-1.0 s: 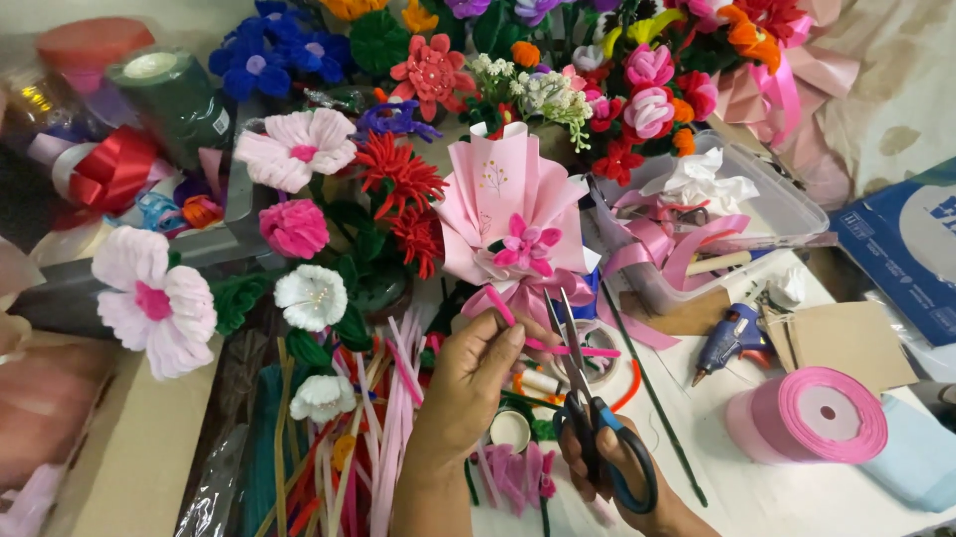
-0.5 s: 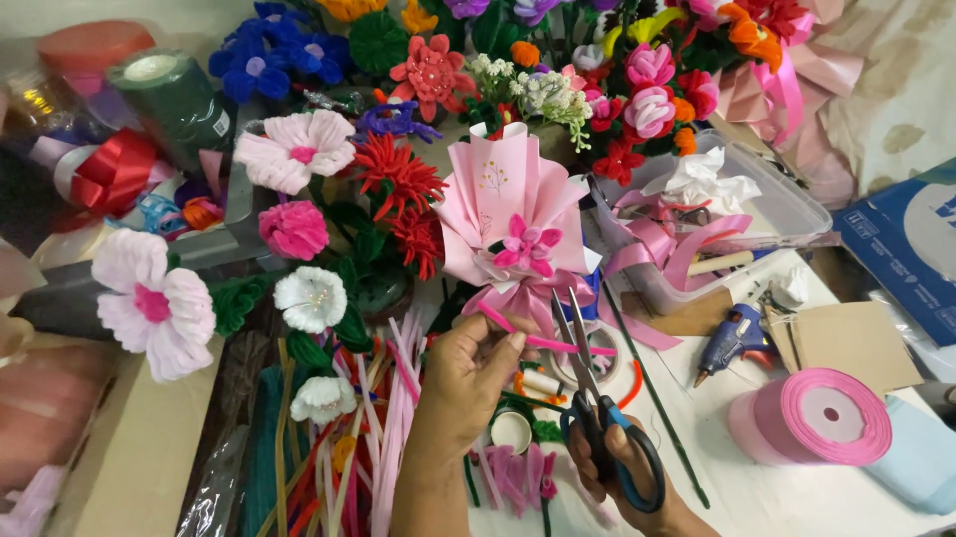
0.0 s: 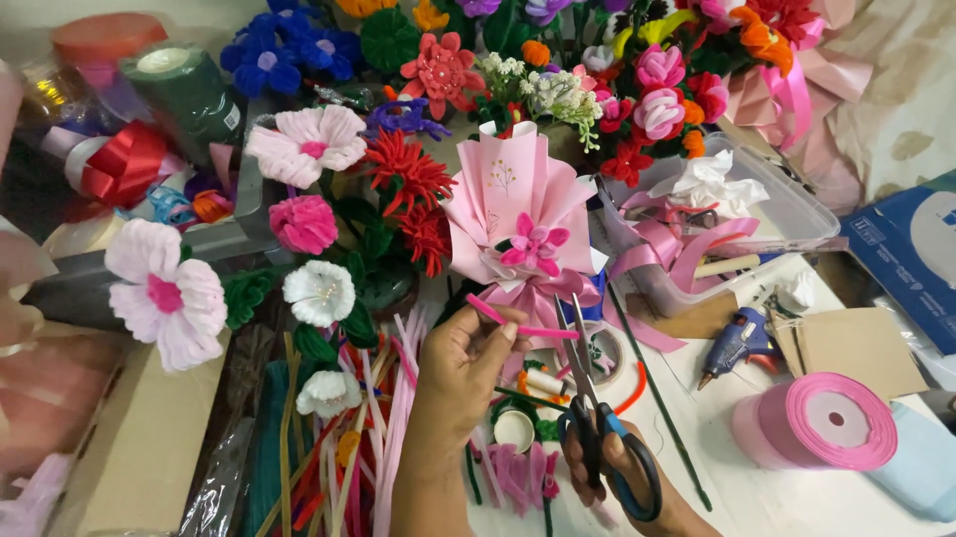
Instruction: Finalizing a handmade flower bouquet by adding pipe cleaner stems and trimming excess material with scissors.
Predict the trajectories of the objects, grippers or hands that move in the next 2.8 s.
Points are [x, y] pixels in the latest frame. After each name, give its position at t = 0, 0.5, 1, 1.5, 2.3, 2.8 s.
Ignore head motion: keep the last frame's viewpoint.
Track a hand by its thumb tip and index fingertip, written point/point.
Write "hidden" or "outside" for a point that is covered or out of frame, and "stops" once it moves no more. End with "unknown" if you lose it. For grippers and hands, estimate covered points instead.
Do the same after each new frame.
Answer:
black and blue scissors: [590, 400] [585, 408] [575, 395] [583, 404] [595, 409] [670, 387]
hot pink pipe cleaner: [520, 330] [523, 319] [539, 343] [538, 350] [497, 334] [525, 340]
left hand: [513, 329]/[526, 319] [523, 324]/[524, 319] [557, 349]/[555, 346] [566, 358]/[559, 356] [521, 344]/[520, 342] [524, 350]/[529, 366]
right hand: [605, 428]/[576, 461] [597, 455]/[551, 440] [584, 444]/[557, 429] [593, 445]/[587, 460] [609, 449]/[579, 448] [651, 404]/[670, 425]

